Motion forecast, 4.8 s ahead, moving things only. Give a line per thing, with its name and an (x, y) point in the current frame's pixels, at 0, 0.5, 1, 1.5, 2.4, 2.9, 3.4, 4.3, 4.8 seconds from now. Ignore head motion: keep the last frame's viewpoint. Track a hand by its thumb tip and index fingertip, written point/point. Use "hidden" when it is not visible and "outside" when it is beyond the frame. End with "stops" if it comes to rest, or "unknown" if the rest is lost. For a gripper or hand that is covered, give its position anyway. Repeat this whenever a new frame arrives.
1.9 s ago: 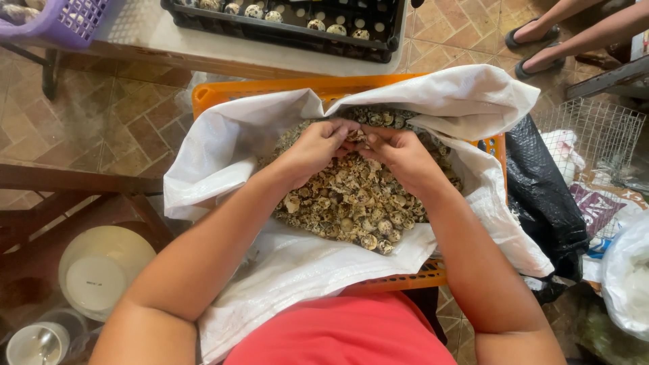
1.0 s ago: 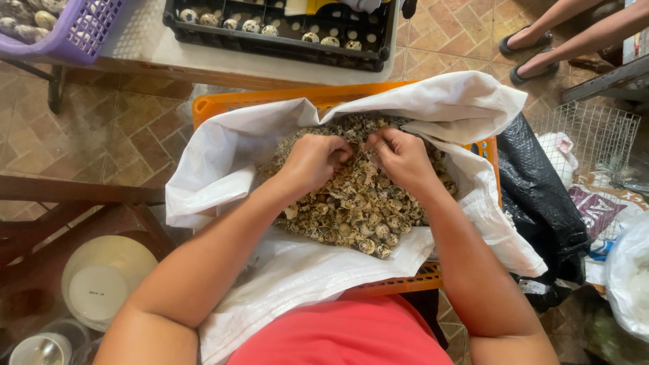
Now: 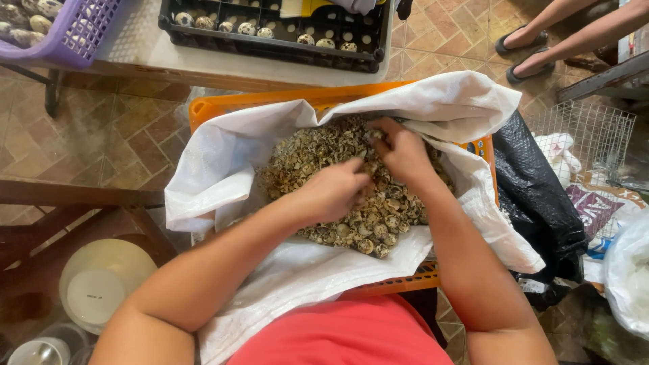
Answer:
speckled quail eggshell: hidden (342, 150) (343, 153) (359, 150) hidden hidden hidden hidden hidden
left hand: (353, 199)/(363, 196) (339, 148)/(346, 151) (339, 155)/(353, 152) (346, 150)/(357, 146) (334, 172)/(368, 154) (345, 159)/(351, 146) (339, 155)/(345, 152) (350, 146)/(349, 133) (347, 150)/(348, 148)
right hand: (372, 140)/(367, 128) (373, 135)/(374, 134) (379, 132)/(377, 149) (368, 149)/(359, 135) (394, 191)/(404, 179) (384, 171)/(380, 159) (361, 151)/(355, 146) (360, 151)/(353, 139) (366, 144)/(364, 150)

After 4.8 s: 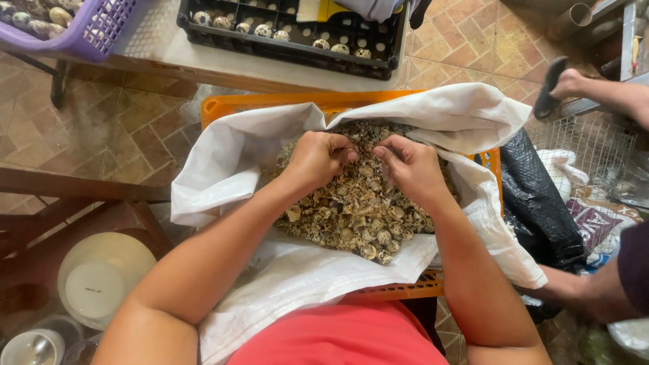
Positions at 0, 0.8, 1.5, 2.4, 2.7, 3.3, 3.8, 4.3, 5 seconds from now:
speckled quail eggshell: hidden (348, 150) (367, 156) hidden hidden hidden hidden hidden hidden
left hand: (354, 153)/(356, 152) (352, 156)/(361, 145) (364, 154)/(362, 155) (365, 161)/(372, 145) (369, 163)/(370, 156) (341, 159)/(345, 150) (348, 150)/(359, 148) (350, 155)/(355, 155) (353, 150)/(359, 145)
right hand: (374, 149)/(372, 154) (395, 183)/(396, 177) (378, 161)/(372, 148) (373, 154)/(372, 125) (378, 164)/(376, 124) (377, 190)/(389, 190) (374, 160)/(362, 148) (373, 149)/(372, 158) (377, 154)/(370, 150)

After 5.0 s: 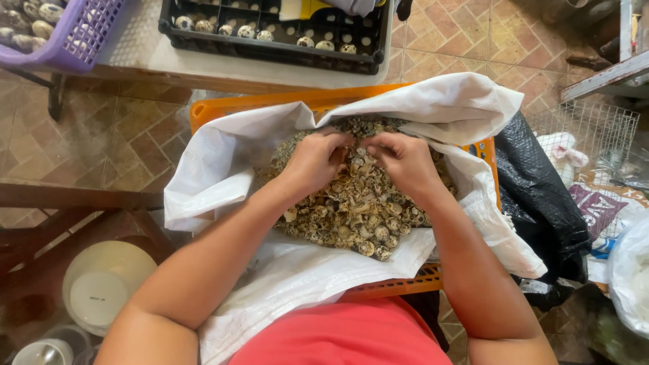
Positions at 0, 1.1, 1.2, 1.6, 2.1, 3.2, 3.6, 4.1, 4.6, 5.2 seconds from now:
speckled quail eggshell: hidden hidden hidden (336, 145) (339, 145) (361, 152) (374, 147) hidden hidden hidden
left hand: (346, 148)/(352, 142) (344, 151)/(352, 147) (344, 152)/(348, 151) (339, 147)/(342, 143) (339, 145)/(343, 135) (353, 160)/(357, 156) (353, 157)/(357, 153) (367, 194)/(377, 196) (364, 195)/(374, 195) (345, 164)/(352, 158)
right hand: (370, 150)/(363, 147) (372, 143)/(374, 134) (351, 173)/(347, 171) (332, 212)/(326, 195) (338, 203)/(333, 194) (368, 146)/(366, 148) (381, 125)/(367, 138) (377, 131)/(372, 117) (380, 133)/(370, 121) (350, 209)/(341, 208)

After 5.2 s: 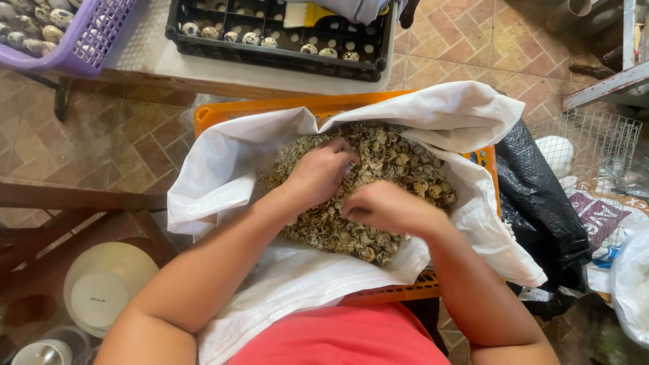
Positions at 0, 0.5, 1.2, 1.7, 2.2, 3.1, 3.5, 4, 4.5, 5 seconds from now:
speckled quail eggshell: (350, 165) (349, 158) (358, 156) (356, 153) (358, 154) hidden hidden hidden hidden hidden
left hand: (346, 170)/(352, 164) (351, 163)/(357, 152) (350, 158)/(354, 154) (352, 158)/(356, 153) (348, 152)/(354, 149) (339, 155)/(348, 155) (343, 161)/(348, 164) (339, 145)/(346, 144) (369, 186)/(375, 184) (375, 243)/(383, 234)
right hand: (350, 214)/(341, 213) (349, 212)/(342, 208) (366, 151)/(359, 143) (367, 150)/(361, 146) (364, 152)/(360, 147) (343, 204)/(334, 208) (344, 230)/(335, 231) (361, 193)/(351, 189) (384, 151)/(386, 149) (376, 144)/(393, 155)

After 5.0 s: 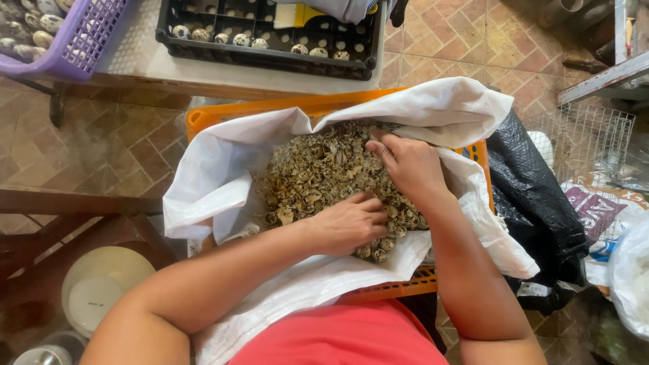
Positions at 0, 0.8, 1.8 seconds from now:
left hand: (370, 242)/(378, 232) (349, 164)/(356, 153) (341, 158)/(348, 161)
right hand: (368, 143)/(386, 153) (367, 203)/(361, 195) (378, 159)/(379, 163)

